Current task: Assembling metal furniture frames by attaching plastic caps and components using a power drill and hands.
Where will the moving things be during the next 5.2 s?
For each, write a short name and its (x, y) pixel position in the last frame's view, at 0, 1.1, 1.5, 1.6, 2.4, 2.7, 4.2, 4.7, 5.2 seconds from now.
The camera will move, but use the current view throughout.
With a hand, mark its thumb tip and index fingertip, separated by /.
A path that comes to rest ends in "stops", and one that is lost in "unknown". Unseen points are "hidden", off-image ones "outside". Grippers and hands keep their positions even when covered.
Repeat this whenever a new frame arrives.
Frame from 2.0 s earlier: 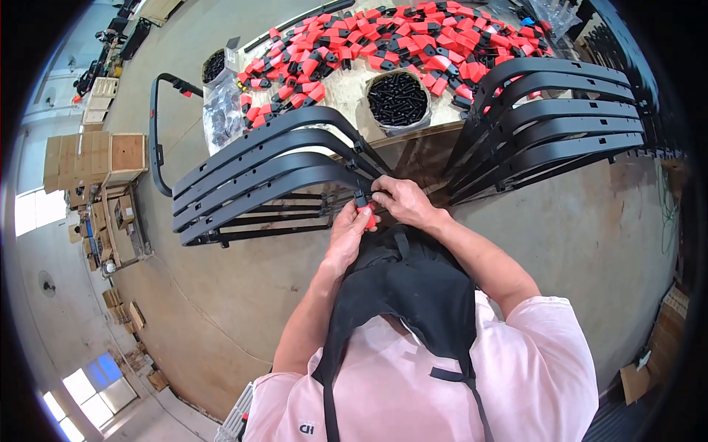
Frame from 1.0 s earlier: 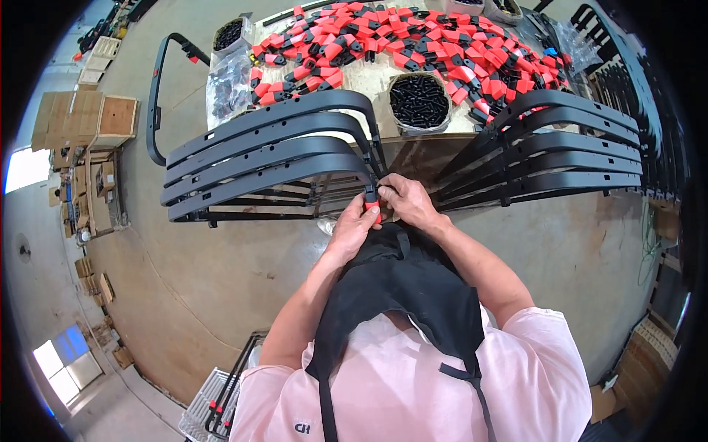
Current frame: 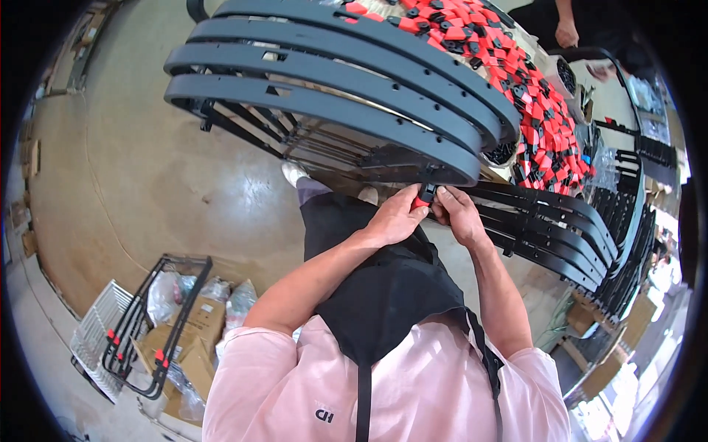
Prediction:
red and black plastic latch: (424, 198) (410, 195) (414, 189) (411, 189) (429, 203) (432, 190) (419, 198) (427, 187) (416, 184)
left hand: (425, 209)/(426, 189) (416, 203)/(412, 186) (373, 200)/(369, 182) (360, 187)/(355, 172) (309, 71)/(309, 59) (321, 70)/(321, 62) (378, 202)/(382, 189) (416, 180)/(408, 190) (406, 169)/(394, 177)
right hand: (439, 189)/(436, 205) (419, 203)/(430, 194) (407, 196)/(424, 190) (404, 194)/(421, 187) (422, 198)/(434, 192) (422, 191)/(434, 184) (421, 195)/(432, 189) (418, 194)/(430, 197) (409, 190)/(422, 189)

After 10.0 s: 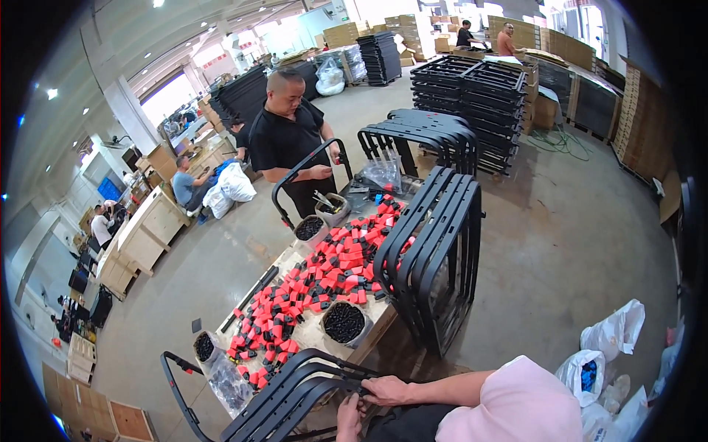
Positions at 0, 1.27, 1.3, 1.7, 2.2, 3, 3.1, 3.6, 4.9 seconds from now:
red and black plastic latch: hidden hidden hidden hidden hidden hidden hidden (301, 319) (372, 422)
left hand: (354, 394)/(361, 399) (365, 388)/(372, 393) (365, 388)/(373, 392) (366, 392)/(374, 397) (362, 401)/(370, 405) (385, 437)/(392, 435) (381, 433)/(387, 431) (378, 426)/(383, 426) (358, 420)/(374, 412)
right hand: (366, 398)/(369, 388) (371, 391)/(376, 385) (372, 387)/(377, 383) (371, 385)/(375, 383) (352, 351)/(358, 348) (291, 320)/(285, 318) (291, 318)/(284, 314) (309, 319)/(304, 317) (366, 379)/(354, 370)

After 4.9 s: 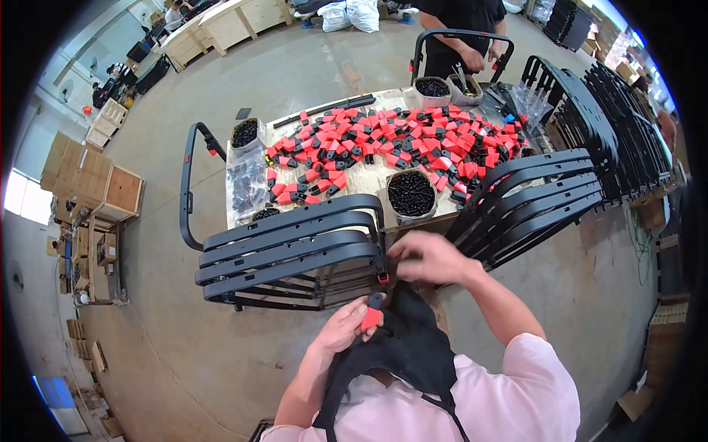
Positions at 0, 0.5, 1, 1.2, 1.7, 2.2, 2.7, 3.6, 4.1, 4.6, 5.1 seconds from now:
red and black plastic latch: (373, 314) (353, 326) (277, 326) (263, 319) (264, 308) (268, 300) (264, 300) (266, 299) (264, 304) (261, 304) (253, 308)
small black bolt: hidden hidden hidden (401, 212) (212, 295) (225, 294) (243, 299) hidden hidden hidden hidden
left hand: (363, 304)/(380, 305) (346, 313)/(343, 307) (279, 326)/(276, 321) (266, 318)/(263, 312) (265, 308)/(266, 299) (269, 303)/(269, 294) (264, 303)/(265, 294) (268, 301)/(268, 292) (265, 304)/(267, 297) (266, 306)/(259, 299) (257, 309)/(248, 302)
right hand: (404, 269)/(398, 251) (414, 211)/(423, 207) (440, 176)/(435, 175) (404, 211)/(399, 206) (213, 296)/(213, 292) (227, 297)/(230, 296) (240, 295)/(244, 295) (247, 297)/(250, 295) (248, 298)/(250, 295) (235, 299)/(237, 293) (304, 288)/(310, 281)

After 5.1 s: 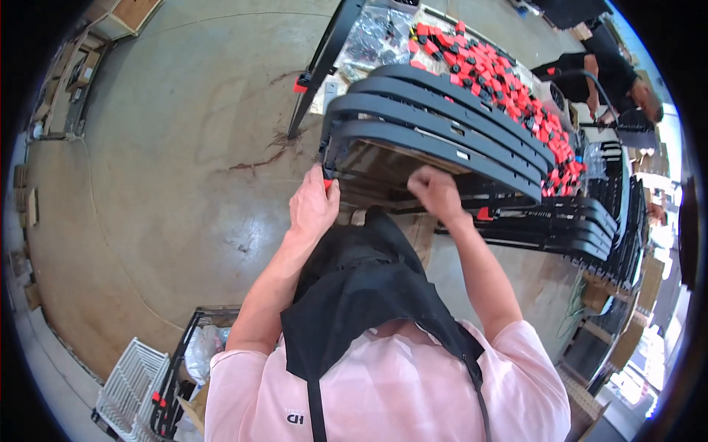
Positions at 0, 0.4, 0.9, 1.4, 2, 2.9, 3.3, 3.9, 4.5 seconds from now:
right hand: (409, 184)/(411, 180) (413, 120)/(417, 108) (392, 116)/(399, 96) (396, 133)/(392, 129) (369, 178)/(362, 172) (333, 175)/(334, 167) (334, 170)/(334, 171) (333, 171)/(335, 171) (335, 170)/(338, 164)

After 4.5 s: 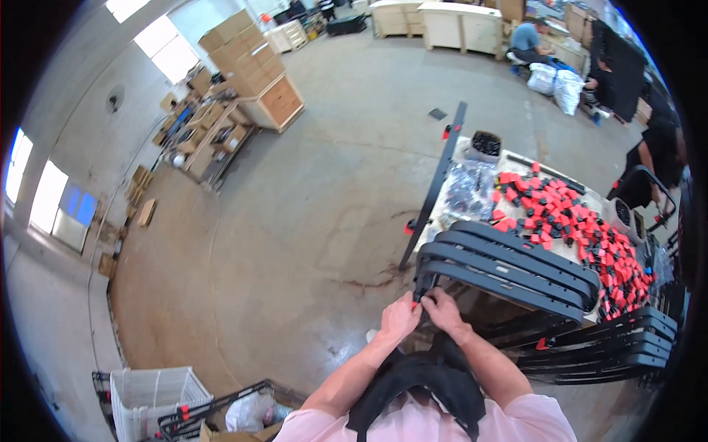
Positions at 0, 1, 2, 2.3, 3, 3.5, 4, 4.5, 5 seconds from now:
red and black plastic latch: (416, 301) (408, 300) (403, 298) (403, 295) (408, 296) hidden hidden hidden hidden
stack of black metal frames: (506, 269) (506, 269) (506, 269) (506, 269) (506, 269) (506, 269) (523, 274) (507, 288) (522, 290)
left hand: (418, 304)/(410, 303) (416, 305)/(405, 302) (411, 303)/(399, 302) (410, 302)/(397, 302) (422, 322)/(422, 317) (466, 281)/(479, 289) (501, 275)/(507, 261) (487, 290)/(494, 253) (493, 278)/(464, 249)
right hand: (424, 299)/(427, 295) (415, 295)/(418, 295) (407, 293)/(409, 292) (405, 288)/(406, 287) (471, 342)/(469, 341) (510, 359)/(507, 359) (572, 361)/(571, 361) (595, 255)/(596, 255) (524, 212)/(521, 212)

